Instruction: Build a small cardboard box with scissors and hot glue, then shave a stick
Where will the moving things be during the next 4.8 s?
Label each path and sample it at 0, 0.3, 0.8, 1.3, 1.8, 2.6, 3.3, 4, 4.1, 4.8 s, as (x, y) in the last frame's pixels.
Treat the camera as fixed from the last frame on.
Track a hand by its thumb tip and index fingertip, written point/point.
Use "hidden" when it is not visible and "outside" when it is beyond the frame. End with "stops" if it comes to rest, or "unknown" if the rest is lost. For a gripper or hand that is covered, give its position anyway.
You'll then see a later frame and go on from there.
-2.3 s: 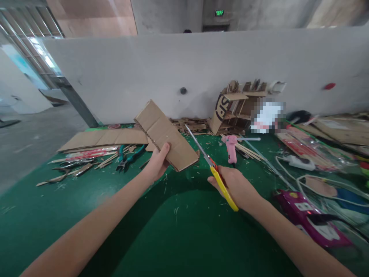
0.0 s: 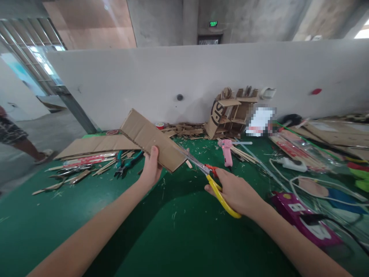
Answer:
folded brown cardboard box piece: (154, 141) (154, 141) (153, 137) (153, 138) (154, 140) (155, 141) (159, 144) (161, 143) (162, 143) (165, 146)
left hand: (155, 145)/(160, 144) (156, 146)/(157, 143) (154, 143)/(159, 139) (156, 144)/(159, 142) (156, 146)/(159, 142) (160, 148)/(162, 144) (163, 153)/(168, 147) (166, 152)/(171, 147) (166, 152)/(170, 147) (171, 158)/(174, 148)
right hand: (206, 185)/(216, 183) (205, 191)/(217, 186) (205, 194)/(219, 188) (207, 187)/(218, 186) (206, 188)/(219, 186) (205, 191)/(218, 188) (204, 192)/(217, 189) (203, 189)/(217, 189) (203, 188)/(217, 189) (201, 185)/(213, 185)

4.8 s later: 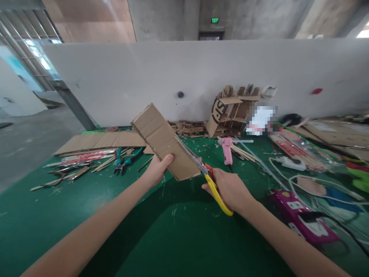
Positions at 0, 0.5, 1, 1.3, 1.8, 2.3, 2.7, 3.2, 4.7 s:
folded brown cardboard box piece: (165, 143) (166, 145) (170, 147) (172, 149) (174, 151) (174, 153) (175, 154) (176, 156) (179, 156)
left hand: (172, 155)/(175, 145) (173, 155)/(174, 146) (177, 160)/(178, 148) (178, 161)/(181, 149) (179, 164)/(180, 152) (179, 164)/(180, 154) (180, 165)/(180, 154) (181, 167)/(183, 155) (183, 165)/(183, 154)
right hand: (201, 183)/(213, 182) (202, 186)/(213, 184) (201, 187)/(211, 182) (201, 189)/(211, 185) (201, 189)/(210, 183) (202, 187)/(209, 185) (202, 190)/(207, 186) (203, 186)/(210, 188) (206, 195)/(214, 185)

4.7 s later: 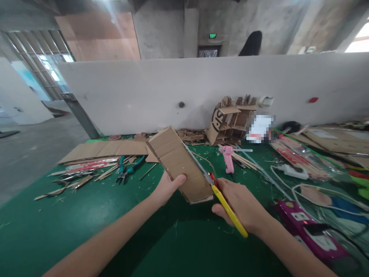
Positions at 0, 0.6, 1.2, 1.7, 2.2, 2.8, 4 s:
left hand: (184, 174)/(184, 163) (188, 174)/(184, 164) (181, 168)/(178, 160) (188, 174)/(181, 162) (193, 180)/(191, 169) (191, 183)/(190, 171) (195, 184)/(191, 171)
right hand: (208, 205)/(215, 194) (206, 204)/(216, 194) (208, 191)/(213, 191) (208, 196)/(211, 193) (206, 191)/(215, 194) (206, 199)/(214, 197) (207, 195)/(216, 198)

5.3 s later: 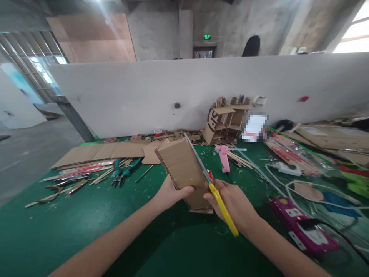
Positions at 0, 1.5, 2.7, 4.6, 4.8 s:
folded brown cardboard box piece: (186, 173) (168, 153) (173, 165) stops
large scissors with red and yellow handles: (213, 187) (224, 187) stops
left hand: (195, 187)/(190, 170) (171, 159)/(165, 148) (172, 181)/(175, 162) (171, 182)/(174, 161) (168, 178)/(173, 156)
right hand: (205, 189)/(211, 192) (190, 191)/(189, 167) (187, 209)/(181, 186) unknown

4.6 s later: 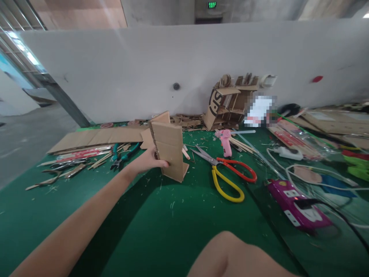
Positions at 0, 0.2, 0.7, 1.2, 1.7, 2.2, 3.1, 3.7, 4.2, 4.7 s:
left hand: (170, 165)/(173, 145) (166, 161)/(172, 140) (178, 146)/(142, 93) (174, 153)/(172, 122) (163, 154)/(167, 120) (161, 154)/(167, 121) (164, 149)/(166, 115) (164, 148)/(165, 116) (166, 149)/(167, 117) (168, 147)/(168, 119)

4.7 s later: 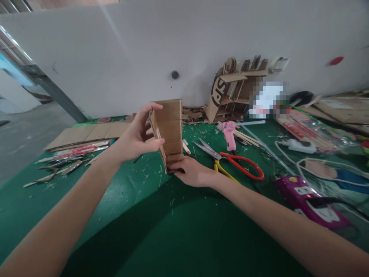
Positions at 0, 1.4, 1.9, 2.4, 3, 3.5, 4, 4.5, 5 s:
right hand: (176, 171)/(165, 174) (175, 179)/(168, 180) (169, 167)/(167, 158) (172, 164)/(173, 158) (180, 162)/(177, 155) (183, 159)/(180, 154) (182, 157)/(182, 155) (185, 162)/(184, 161) (180, 154)/(179, 154)

